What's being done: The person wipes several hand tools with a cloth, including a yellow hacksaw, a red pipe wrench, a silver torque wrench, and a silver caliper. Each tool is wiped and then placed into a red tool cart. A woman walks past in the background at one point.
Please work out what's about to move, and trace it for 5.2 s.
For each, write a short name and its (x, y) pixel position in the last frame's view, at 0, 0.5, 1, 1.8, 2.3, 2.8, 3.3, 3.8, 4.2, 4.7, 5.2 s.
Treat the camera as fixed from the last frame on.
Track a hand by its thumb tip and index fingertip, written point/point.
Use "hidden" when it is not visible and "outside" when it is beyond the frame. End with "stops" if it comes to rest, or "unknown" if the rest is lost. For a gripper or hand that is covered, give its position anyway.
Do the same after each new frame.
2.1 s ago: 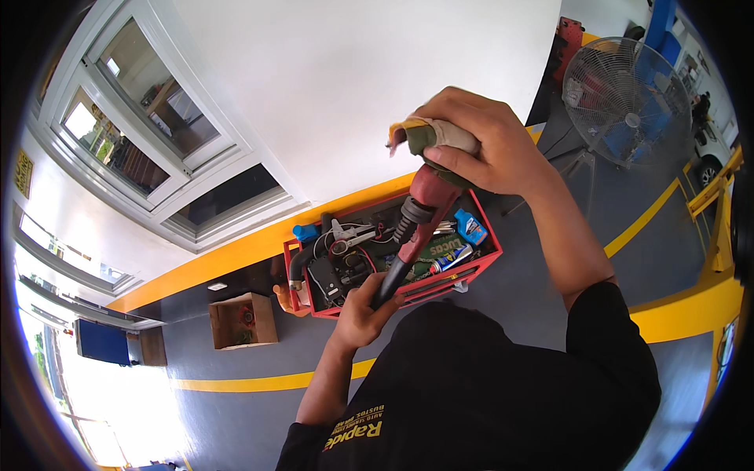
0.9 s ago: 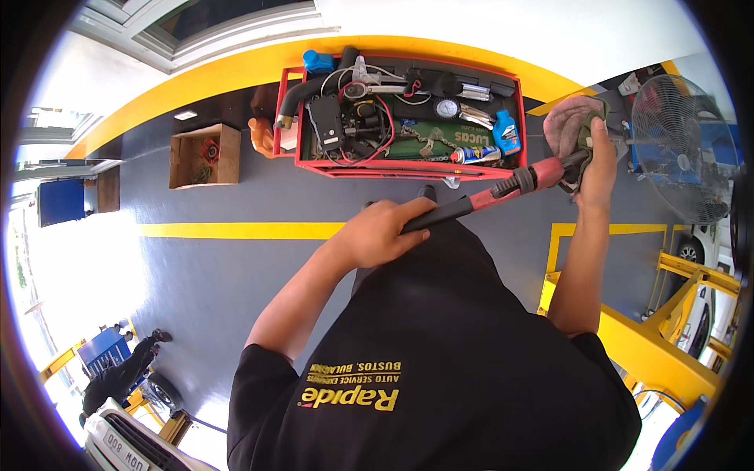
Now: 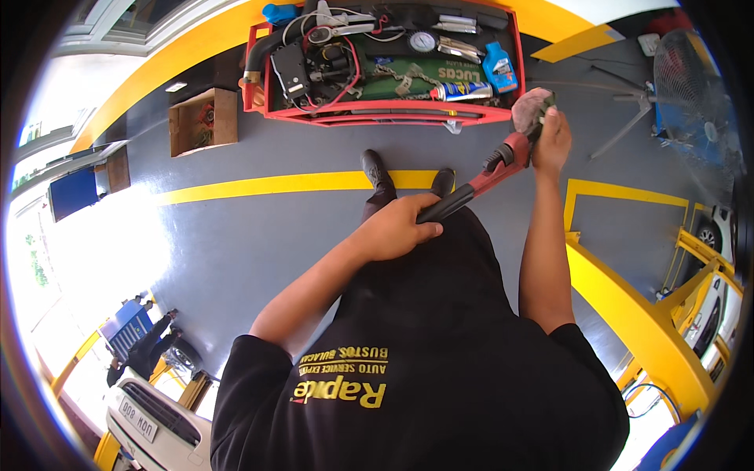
red pipe wrench: (481, 183) (467, 236) (407, 226) (431, 166) (420, 68) (424, 44) hidden hidden hidden hidden hidden
multicolored wiping cloth: (533, 112) (490, 187) (459, 235) (434, 172) (433, 76) (431, 45) (428, 91) (423, 147) (438, 213) (438, 190) (327, 207)
left hand: (439, 228)/(439, 210) (456, 267)/(458, 267) (421, 258)/(419, 259) (434, 234)/(431, 224) (411, 258)/(408, 251) (408, 250)/(407, 248) (401, 247)/(401, 246) (401, 245)/(400, 243) (412, 214)/(419, 204) (439, 179)/(452, 165) (331, 203)/(325, 179)
right hand: (549, 109)/(542, 111) (492, 189)/(495, 185) (468, 229)/(465, 223) (430, 173)/(426, 158) (428, 83)/(432, 67) (424, 52)/(423, 39) (422, 48)/(422, 37) (420, 153)/(428, 141) (448, 198)/(436, 196) (482, 177)/(478, 162) (479, 124)/(480, 116)

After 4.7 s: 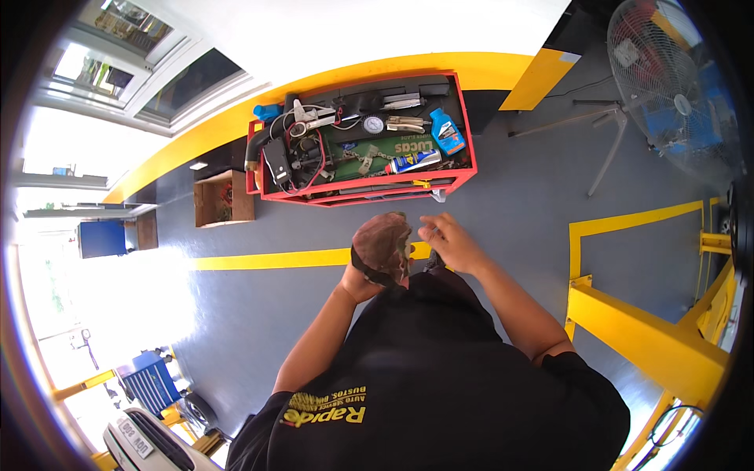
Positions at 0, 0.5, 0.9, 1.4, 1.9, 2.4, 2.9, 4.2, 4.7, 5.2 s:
multicolored wiping cloth: (382, 248) (298, 267) (262, 234) (256, 259) (270, 259) (277, 263) (280, 270) (227, 210) (183, 245) (170, 226)
silver torque wrench: (342, 118) (342, 118) (342, 118) (342, 118) (342, 118) (352, 120) (353, 120) (274, 206) (234, 239) (154, 217)
black work glove: (364, 104) (364, 104) (364, 104) (360, 105) (359, 152) (356, 170) stops
left hand: (378, 239)/(396, 227) (299, 263)/(298, 245) (260, 230)/(266, 216) (247, 254)/(257, 243) (260, 255)/(268, 243) (264, 260)/(273, 247) (266, 267)/(274, 253) (203, 216)/(215, 201) (169, 243)/(173, 234) (154, 219)/(160, 197)
right hand: (421, 233)/(425, 221) (424, 188)/(428, 181) (387, 155)/(394, 148) (375, 117)/(379, 95) (356, 156)/(361, 146) (404, 111)/(400, 107) (415, 117)/(409, 108) (353, 219)/(354, 210) (309, 257)/(315, 254) (277, 250)/(276, 249)

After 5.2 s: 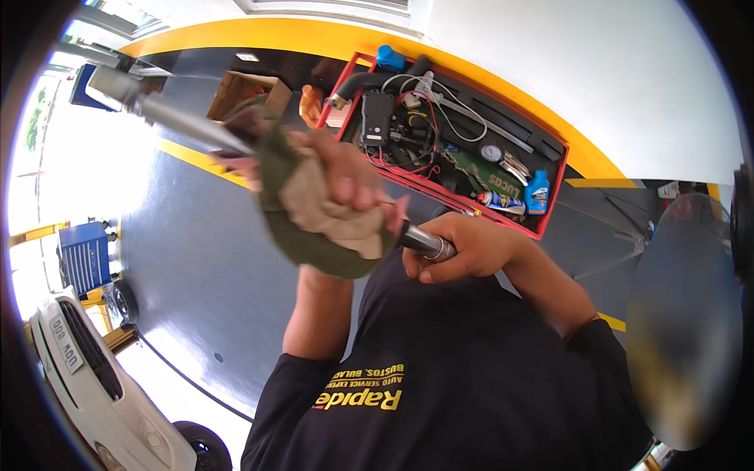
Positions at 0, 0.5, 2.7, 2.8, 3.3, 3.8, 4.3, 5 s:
multicolored wiping cloth: (318, 206) (211, 118) (471, 243) (471, 282) (478, 240) (380, 182) (349, 232) (337, 244)
silver torque wrench: (265, 155) (303, 165) (599, 258) (600, 293) (602, 264) (617, 258) (612, 253) (521, 191)
left hand: (270, 165)/(318, 138) (150, 109)/(202, 73) (477, 247)/(492, 222) (471, 305)/(489, 292) (481, 244)/(483, 217) (391, 176)/(380, 166) (344, 219)/(347, 214) (331, 228)/(336, 227)
right hand: (425, 280)/(414, 271) (429, 260)/(440, 250) (715, 262)/(691, 284) unknown

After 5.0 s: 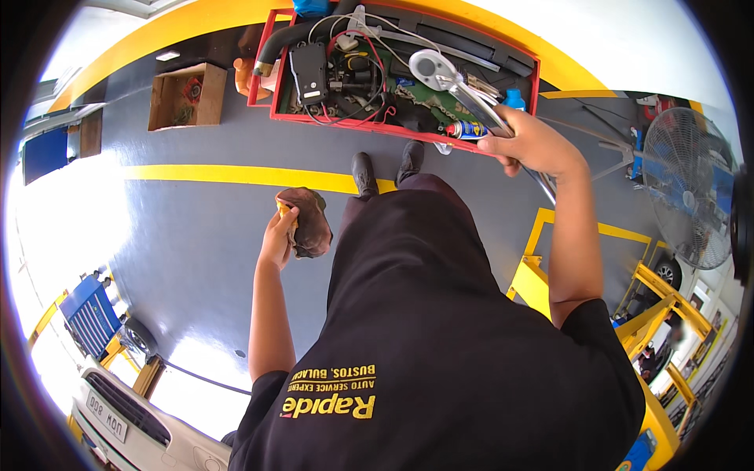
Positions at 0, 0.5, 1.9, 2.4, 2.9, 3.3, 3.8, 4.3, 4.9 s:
multicolored wiping cloth: (305, 221) (299, 221) (368, 58) (368, 63) (353, 57) (353, 69) (348, 70) (345, 78) (348, 73)
silver torque wrench: (495, 121) (499, 174) (528, 163) (516, 144) (513, 91) (509, 99) (489, 66) (459, 51) (451, 53)
left hand: (293, 207)/(299, 203) (285, 207)/(294, 202) (381, 32)/(379, 17) (382, 43)/(377, 28) (380, 37)/(381, 28) (381, 46)/(382, 35) (369, 52)/(383, 38) stops
right hand: (482, 146)/(492, 138) (483, 185)/(494, 180) (526, 177)/(523, 178) (520, 165)/(519, 161) (513, 106)/(514, 96) (507, 110)/(510, 100) (471, 66)/(470, 55) (443, 52)/(440, 41) (435, 49)/(429, 42)

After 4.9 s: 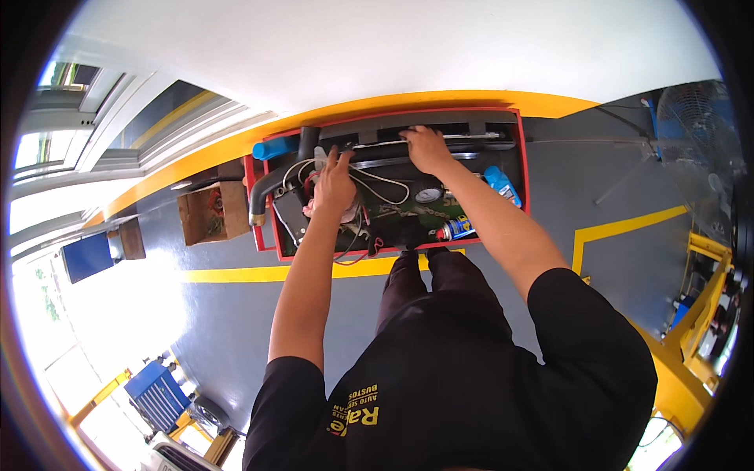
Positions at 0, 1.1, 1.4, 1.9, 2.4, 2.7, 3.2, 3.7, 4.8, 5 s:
multicolored wiping cloth: (331, 204) (330, 175) (330, 172) (331, 181) (315, 284) (299, 286) (316, 219) (335, 254) (248, 227) (277, 250)
silver caliper: (395, 161) (395, 161) (395, 161) (395, 161) (385, 167) (385, 158) (401, 231) (427, 268) (354, 238) (365, 247)
long black plastic tool case: (418, 137) (419, 133) (422, 132) (421, 132) (414, 166) stops
left hand: (341, 179)/(350, 153) (371, 149)/(361, 128) (374, 154)/(366, 129) (366, 156)/(355, 136) (265, 287)/(298, 257) (249, 319)/(282, 269) (300, 231)/(320, 213) (313, 242)/(335, 245) (249, 217)/(261, 199) (268, 241)/(285, 226)
right hand: (408, 142)/(401, 134) (478, 143)/(474, 117) (478, 145)/(473, 119) (476, 143)/(471, 120) (421, 165)/(419, 158) (428, 153)/(427, 147) (483, 200)/(488, 190) (472, 267)/(474, 249) (433, 263)/(426, 235) (448, 264)/(439, 235)

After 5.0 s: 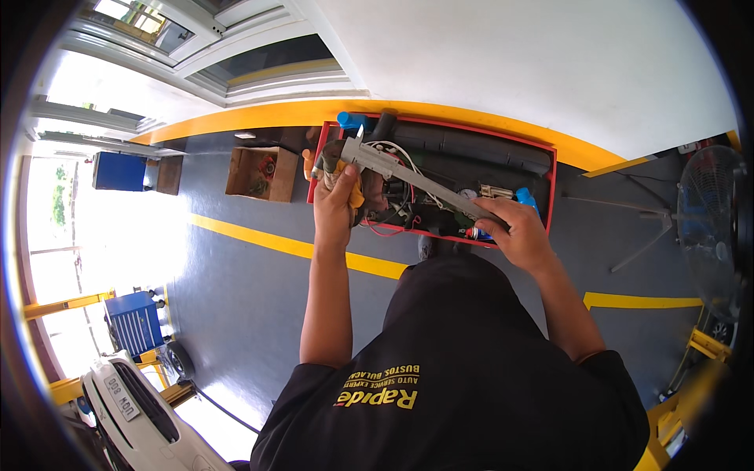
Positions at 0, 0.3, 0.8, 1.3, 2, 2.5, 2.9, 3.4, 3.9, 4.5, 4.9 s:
multicolored wiping cloth: (348, 179) (324, 192) (337, 148) (416, 192) (371, 112) (326, 100) (387, 124) (310, 133) (309, 178) (297, 192) (367, 191)
silver caliper: (424, 184) (412, 171) (388, 178) (408, 111) (387, 116) (378, 141) (386, 136) (379, 174) (374, 202) (410, 196) (464, 209)
left hand: (345, 167)/(359, 165) (309, 188)/(327, 159) (319, 129)/(343, 118) (417, 190)/(420, 185) (360, 134)/(399, 115) (334, 91)/(349, 91) (388, 120)/(397, 114) (286, 127)/(302, 104) (287, 177)/(302, 148) (281, 205)/(308, 176) (365, 176)/(374, 165)
right hand: (476, 227)/(475, 202) (463, 221)/(460, 197) (450, 228)/(442, 222) (470, 193)/(464, 206) (484, 196)/(485, 212) (465, 206)/(470, 214) (470, 208)/(474, 215) (468, 227)/(473, 236) (469, 238)/(473, 245) (516, 227)/(523, 236) (518, 227)/(530, 225)

